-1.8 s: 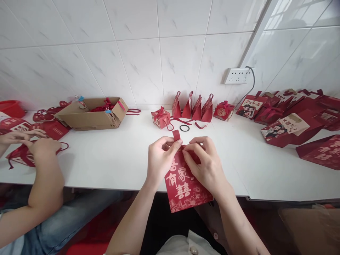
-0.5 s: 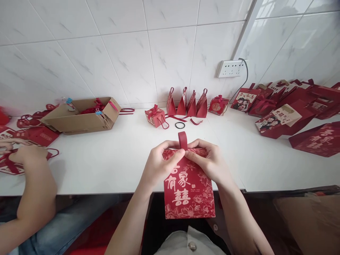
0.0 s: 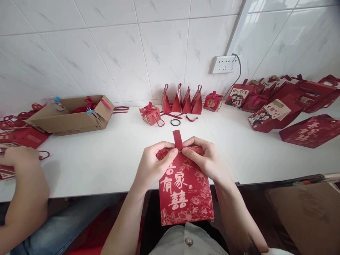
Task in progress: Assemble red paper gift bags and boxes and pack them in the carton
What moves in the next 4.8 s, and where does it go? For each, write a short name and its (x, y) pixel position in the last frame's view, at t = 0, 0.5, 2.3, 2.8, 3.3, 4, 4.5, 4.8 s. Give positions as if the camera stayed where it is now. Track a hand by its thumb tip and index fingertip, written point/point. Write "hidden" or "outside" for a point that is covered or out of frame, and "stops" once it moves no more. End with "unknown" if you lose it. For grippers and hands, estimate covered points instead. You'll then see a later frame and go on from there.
red floral gift bag with ribbon loop: (185, 186) (184, 184) (186, 158) (194, 160) (183, 152) outside hidden hidden
left hand: (177, 149)/(178, 151) (178, 149)/(176, 145) (181, 187)/(180, 154) (185, 173)/(180, 151) (194, 175)/(169, 146) (278, 227)/(282, 213) (332, 213)/outside (314, 207)/outside
right hand: (181, 148)/(182, 151) (183, 150)/(182, 151) (192, 131)/(187, 139) unknown

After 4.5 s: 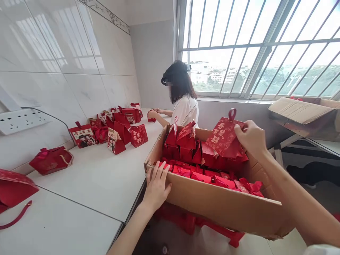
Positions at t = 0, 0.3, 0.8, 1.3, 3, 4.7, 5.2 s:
red floral gift bag with ribbon loop: (226, 139) (212, 135) (209, 139) (202, 139) hidden hidden hidden
left hand: (166, 181)/(169, 165) (161, 187)/(166, 168) (142, 209)/(149, 189) (135, 216)/(143, 198) outside unknown
right hand: (236, 126)/(241, 130) (214, 126)/(216, 127) (208, 138)/(213, 137) (199, 141)/(203, 139) outside/(74, 254) unknown

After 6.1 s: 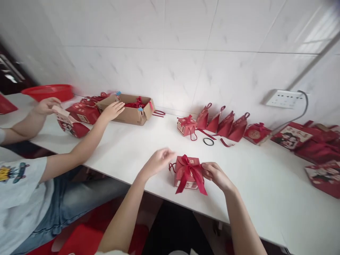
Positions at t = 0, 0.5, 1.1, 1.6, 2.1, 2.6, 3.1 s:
small red gift box with ribbon bow: (188, 174) (188, 172) (187, 172) (191, 174) (199, 169) (207, 175) (209, 179)
left hand: (177, 159)/(173, 166) (184, 159)/(180, 163) (177, 162)/(174, 164) (185, 163)/(180, 166) (207, 184)/(209, 188) (209, 191)/(207, 196) (194, 175)/(190, 177)
right hand: (200, 164)/(210, 174) (201, 165)/(204, 177) (202, 167)/(206, 179) (196, 190)/(203, 159) (196, 185)/(221, 158) (204, 193)/(237, 164) (208, 192)/(235, 166)

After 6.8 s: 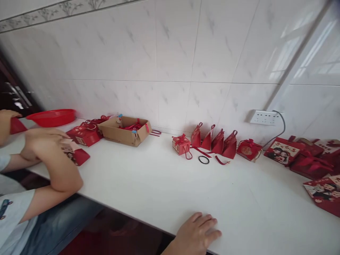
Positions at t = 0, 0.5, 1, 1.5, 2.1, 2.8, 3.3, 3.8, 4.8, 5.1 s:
small red gift box with ribbon bow: (182, 145) (182, 145) (182, 145) (180, 145) (195, 173) (204, 196) stops
left hand: (210, 244)/(218, 233) (210, 244)/(216, 233) (213, 241)/(216, 231) (214, 230)/(214, 229) (197, 224)/(203, 227) (191, 184)/(183, 194) unknown

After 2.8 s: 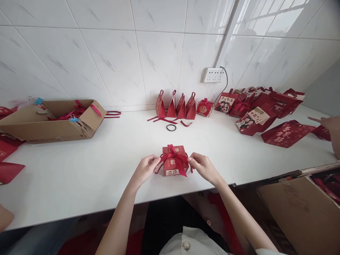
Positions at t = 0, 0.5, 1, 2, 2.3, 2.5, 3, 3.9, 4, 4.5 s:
right hand: (187, 156)/(192, 165) (187, 149)/(194, 159) (185, 152)/(190, 162) (185, 150)/(191, 160) (185, 148)/(188, 160) (186, 148)/(186, 158) (186, 166)/(198, 176) (188, 164)/(193, 175) (188, 164)/(193, 176) (195, 161)/(203, 174)

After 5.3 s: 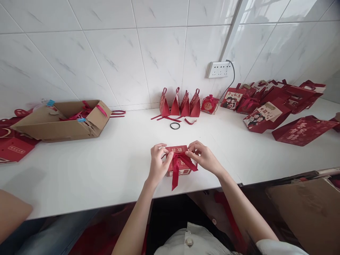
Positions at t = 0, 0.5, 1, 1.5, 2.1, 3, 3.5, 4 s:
right hand: (186, 151)/(190, 156) (189, 148)/(192, 158) (187, 147)/(190, 157) (182, 155)/(188, 158) (188, 147)/(191, 154) (191, 150)/(197, 162) (193, 153)/(199, 160) (192, 175)/(191, 146)

